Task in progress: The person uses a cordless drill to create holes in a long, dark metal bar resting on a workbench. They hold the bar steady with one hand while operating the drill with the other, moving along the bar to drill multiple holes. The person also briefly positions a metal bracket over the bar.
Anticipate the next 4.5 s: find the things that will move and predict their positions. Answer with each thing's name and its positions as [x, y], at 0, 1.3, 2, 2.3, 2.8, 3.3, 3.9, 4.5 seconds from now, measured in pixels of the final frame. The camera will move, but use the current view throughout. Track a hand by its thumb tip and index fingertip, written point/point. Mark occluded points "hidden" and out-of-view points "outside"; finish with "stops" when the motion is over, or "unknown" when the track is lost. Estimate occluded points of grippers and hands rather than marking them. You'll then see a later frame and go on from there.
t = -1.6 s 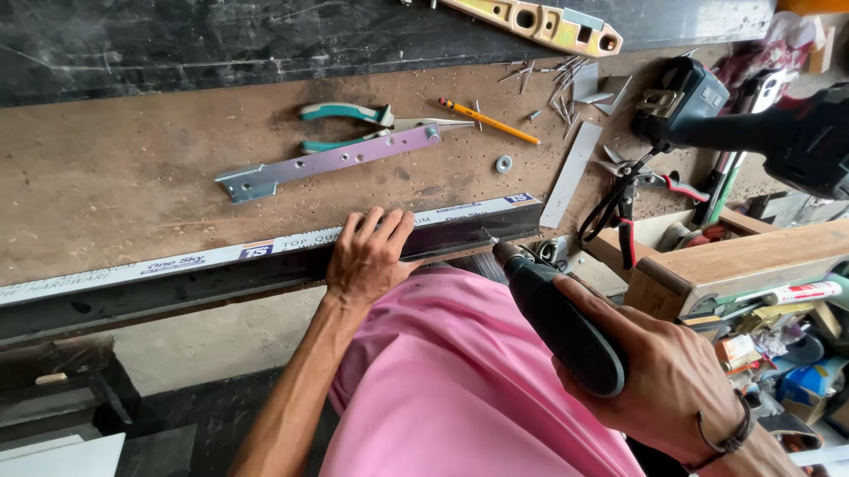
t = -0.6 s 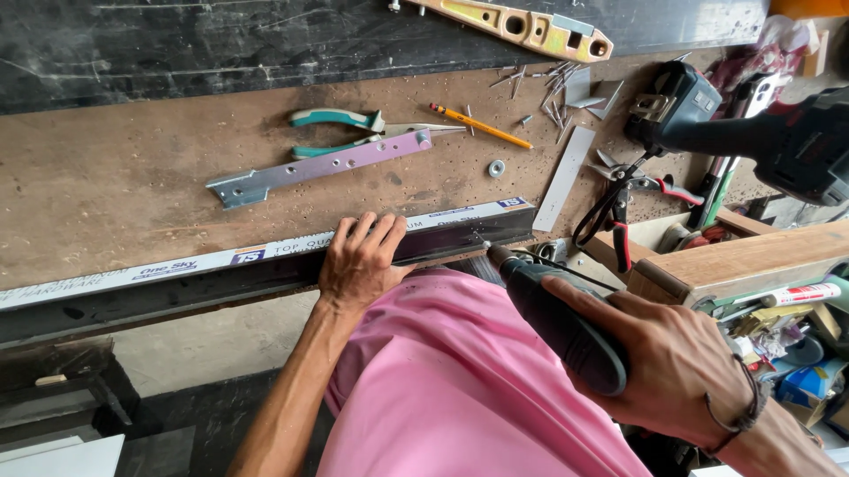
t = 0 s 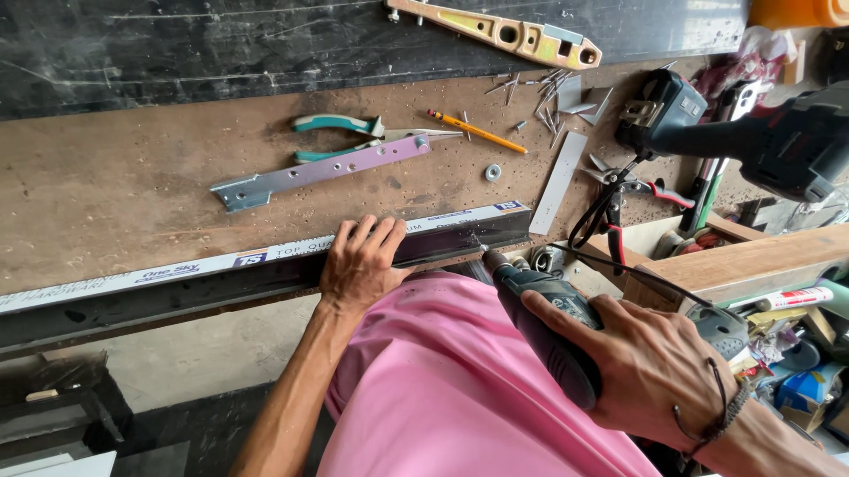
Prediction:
dark teal corded drill: [554, 318] [547, 302] [733, 416] [782, 351] [768, 327] [635, 371] [509, 358] [496, 351]
left hand: [426, 267]/[400, 223] [437, 269]/[400, 224] [432, 260]/[417, 224] [428, 254]/[419, 226] [399, 275]/[358, 236] [403, 267]/[380, 225] [433, 266]/[396, 219] [430, 258]/[395, 222]
right hand: [570, 375]/[530, 295] [570, 334]/[506, 289] [709, 457]/[783, 402] [741, 370]/[808, 350] [742, 350]/[792, 330] [619, 433]/[654, 354] [505, 413]/[526, 327] [493, 408]/[510, 323]

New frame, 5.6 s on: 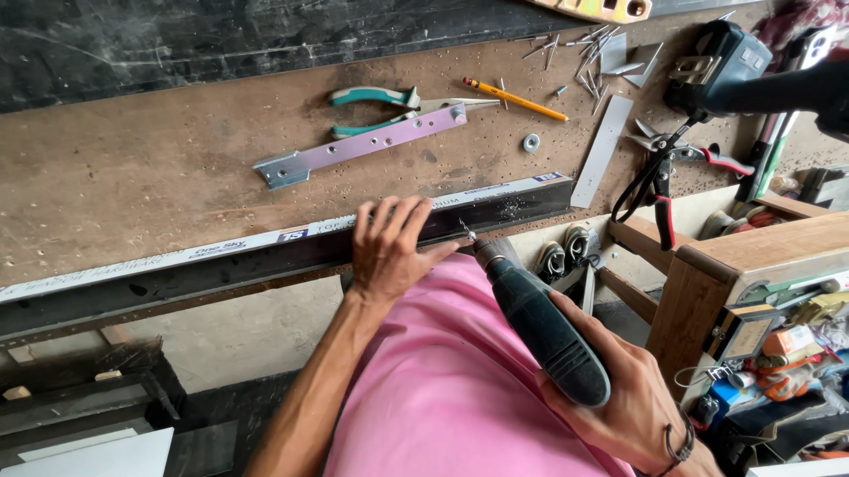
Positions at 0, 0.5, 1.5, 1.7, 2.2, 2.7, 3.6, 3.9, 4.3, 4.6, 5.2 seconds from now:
dark teal corded drill: [544, 326] [528, 304] [533, 300] [536, 301] [532, 300] [525, 301] [610, 325] [640, 332] [641, 330] [652, 335] [759, 348]
left hand: [462, 245]/[426, 200] [424, 252]/[400, 206] [422, 249]/[401, 205] [422, 247]/[401, 206] [430, 249]/[400, 205] [435, 250]/[397, 206] [437, 250]/[401, 210] [482, 229]/[452, 192] [466, 226]/[456, 173] [502, 221]/[481, 160] [590, 203]/[590, 126]
right hand: [546, 385]/[555, 294] [546, 350]/[521, 259] [542, 365]/[506, 279] [546, 364]/[508, 278] [540, 352]/[501, 289] [556, 336]/[489, 296] [623, 381]/[613, 279] [642, 383]/[650, 295] [638, 378]/[650, 292] [648, 381]/[668, 296] [723, 386]/[768, 312]

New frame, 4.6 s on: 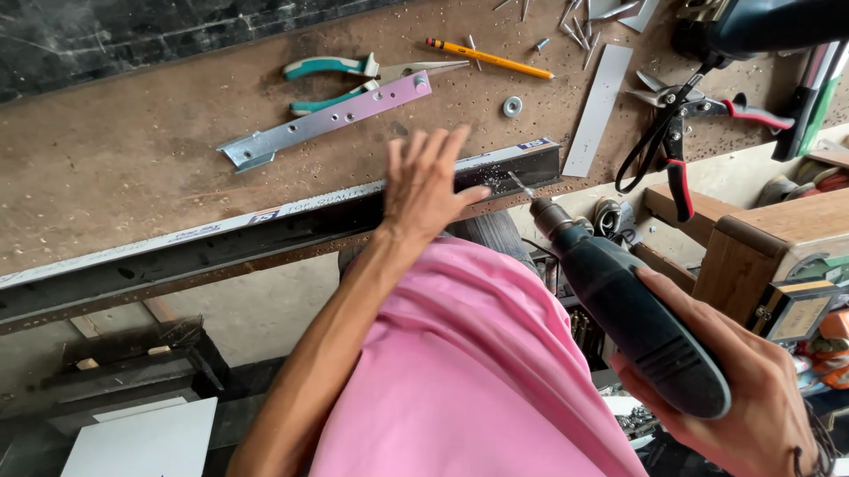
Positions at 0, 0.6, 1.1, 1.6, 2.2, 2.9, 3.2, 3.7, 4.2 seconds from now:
dark teal corded drill: [630, 315] [764, 330] [586, 312] [543, 297] [539, 297] [520, 287] [512, 284] stops
left hand: [487, 193]/[460, 128] [589, 170]/[583, 81] [458, 222]/[427, 161] [467, 203]/[436, 168] [463, 209]/[431, 169] [408, 219]/[377, 187] stops
right hand: [624, 367]/[648, 272] [718, 373]/[777, 289] [582, 366]/[598, 272] [547, 350]/[551, 259] [543, 349]/[546, 256] [522, 337]/[521, 238] [521, 338]/[512, 237] [526, 336]/[509, 236] [523, 339]/[502, 234]

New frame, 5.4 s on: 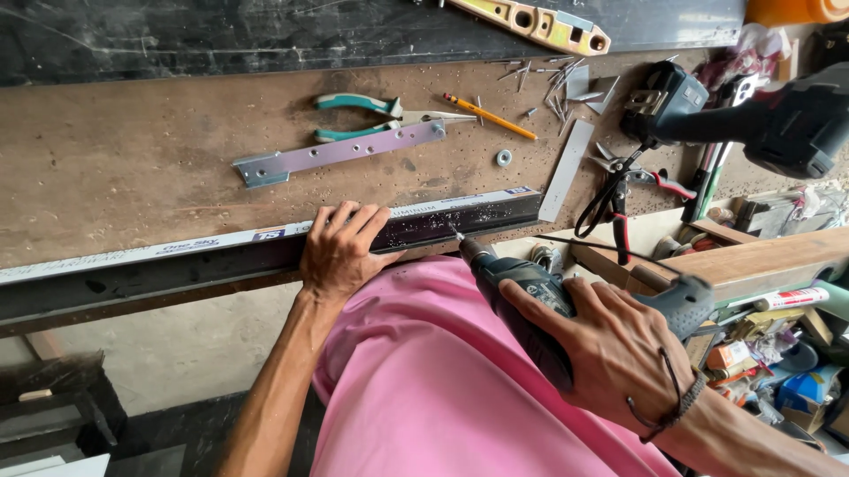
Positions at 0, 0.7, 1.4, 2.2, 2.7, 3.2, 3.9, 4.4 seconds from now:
dark teal corded drill: [531, 305] [529, 302] [529, 300] [528, 290] [609, 314] [600, 311] [557, 297] [555, 297]
left hand: [411, 249]/[386, 213] [415, 248]/[387, 215] [410, 247]/[386, 215] [412, 253]/[386, 214] [471, 234]/[425, 188] [415, 220]/[413, 196] [475, 239]/[445, 198] [473, 239]/[446, 200]
right hand: [539, 352]/[505, 285] [531, 332]/[498, 289] [542, 321]/[489, 283] [535, 318]/[490, 274] [615, 358]/[618, 275] [606, 357]/[608, 275] [568, 339]/[565, 264] [568, 338]/[563, 265]

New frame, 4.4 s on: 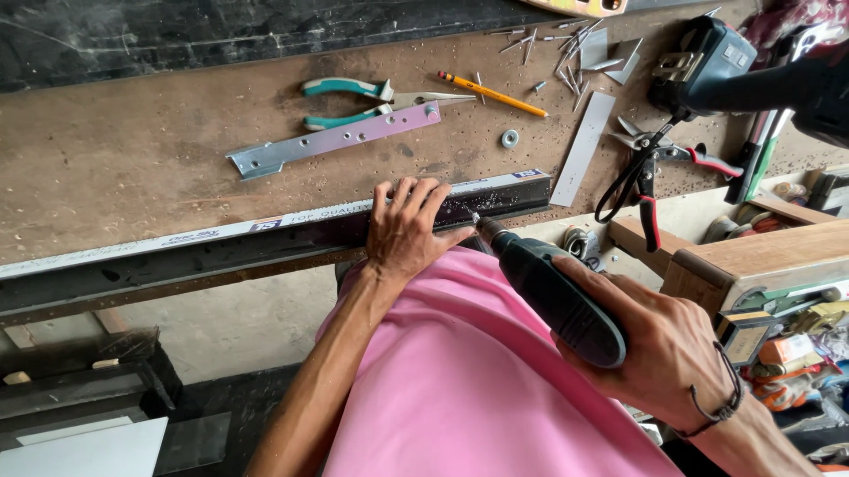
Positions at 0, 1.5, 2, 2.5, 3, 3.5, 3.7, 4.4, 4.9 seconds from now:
dark teal corded drill: [553, 294] [624, 304] [659, 314] [569, 299] [558, 301] stops
left hand: [476, 229]/[447, 189] [418, 244]/[390, 198] [517, 173]/[496, 130] [401, 246]/[374, 199] [398, 240]/[374, 203] stops
right hand: [566, 338]/[562, 260] [623, 353]/[637, 265] [650, 361]/[673, 274] [572, 346]/[576, 265] [564, 345]/[565, 264] stops

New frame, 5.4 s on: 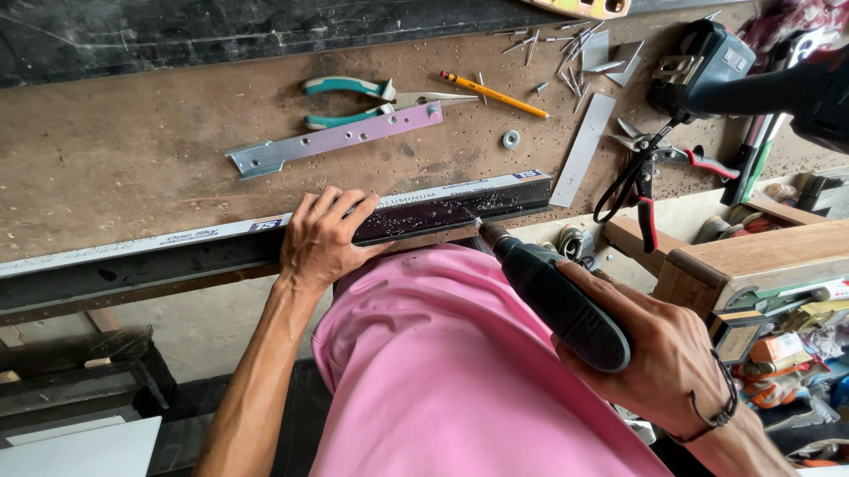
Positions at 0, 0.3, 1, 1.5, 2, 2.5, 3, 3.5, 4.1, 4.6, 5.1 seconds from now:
dark teal corded drill: [557, 299] [554, 300] [548, 304] [548, 304] [545, 300] [534, 292] [539, 287] [538, 291] [537, 290] [535, 289] [627, 323]
right hand: [566, 346]/[565, 264] [562, 346]/[562, 265] [559, 350]/[556, 268] [560, 348]/[556, 267] [555, 346]/[546, 261] [549, 334]/[527, 250] [555, 323]/[531, 247] [547, 338]/[517, 262] [543, 337]/[509, 267] [544, 319]/[497, 274] [655, 383]/[627, 273]

